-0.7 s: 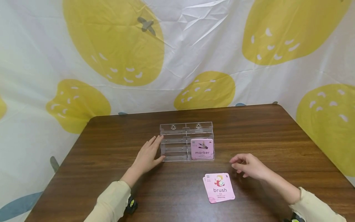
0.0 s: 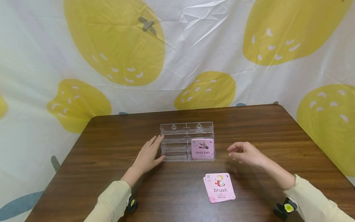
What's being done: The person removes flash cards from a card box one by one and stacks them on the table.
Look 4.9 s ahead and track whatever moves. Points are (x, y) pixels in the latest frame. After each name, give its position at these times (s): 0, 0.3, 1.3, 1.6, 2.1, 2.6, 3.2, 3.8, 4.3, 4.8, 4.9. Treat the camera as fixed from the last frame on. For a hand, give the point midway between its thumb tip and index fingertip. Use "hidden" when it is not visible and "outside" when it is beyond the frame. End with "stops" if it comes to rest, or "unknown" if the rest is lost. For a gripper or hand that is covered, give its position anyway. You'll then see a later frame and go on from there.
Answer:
pink marker flash card: (203, 149) (203, 149) (203, 149) (203, 149) (203, 149) (203, 149) (203, 149) (203, 149) (204, 145) (203, 142) (203, 141)
right hand: (227, 151) (225, 148) (219, 141) (217, 140) (213, 140) (213, 139) (211, 140) (211, 138) (214, 135) (213, 133) (213, 132)

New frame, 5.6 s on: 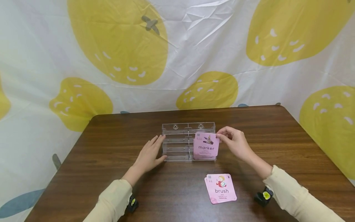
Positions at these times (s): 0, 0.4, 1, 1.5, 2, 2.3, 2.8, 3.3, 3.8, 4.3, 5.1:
pink marker flash card: (207, 144) (209, 148) (212, 153) (216, 161) (218, 168) (219, 174) (219, 180) (220, 184) stops
right hand: (217, 134) (219, 136) (221, 140) (224, 147) (225, 154) (226, 159) (225, 164) (225, 167) (225, 170) stops

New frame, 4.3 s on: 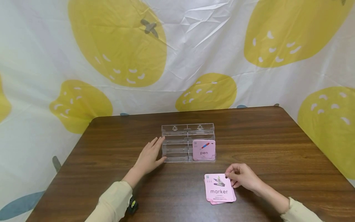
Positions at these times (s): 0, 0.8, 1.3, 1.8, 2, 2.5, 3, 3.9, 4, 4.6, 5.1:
right hand: (224, 172) (225, 171) (226, 169) (221, 163) (219, 160) (215, 154) (216, 148) (213, 141) stops

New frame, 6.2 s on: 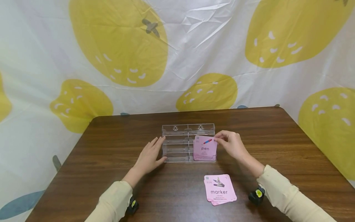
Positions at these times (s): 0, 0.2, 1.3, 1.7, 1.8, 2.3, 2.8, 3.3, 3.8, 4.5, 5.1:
pink pen flash card: (205, 147) (205, 145) (207, 145) (209, 149) (209, 150) (213, 157) (216, 169) (217, 175) (217, 183) (219, 185) (219, 186)
right hand: (214, 137) (214, 136) (217, 135) (218, 138) (219, 139) (222, 145) (222, 154) (222, 159) (221, 166) stops

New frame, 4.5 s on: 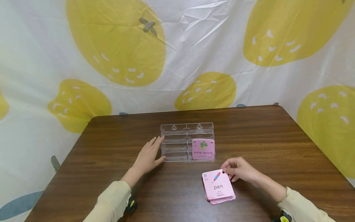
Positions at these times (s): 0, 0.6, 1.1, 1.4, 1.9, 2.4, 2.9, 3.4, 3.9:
right hand: (221, 167) (222, 167) (227, 162) (229, 159) (226, 152) (219, 145) (216, 141) (211, 140) (210, 141)

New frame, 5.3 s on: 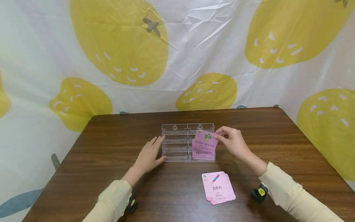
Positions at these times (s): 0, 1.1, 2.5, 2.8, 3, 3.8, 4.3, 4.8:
pink bitter gourd flash card: (205, 142) (212, 155) (218, 184) stops
right hand: (214, 134) (217, 142) (219, 166) (219, 167) (219, 168) (224, 160) (220, 148) (217, 143)

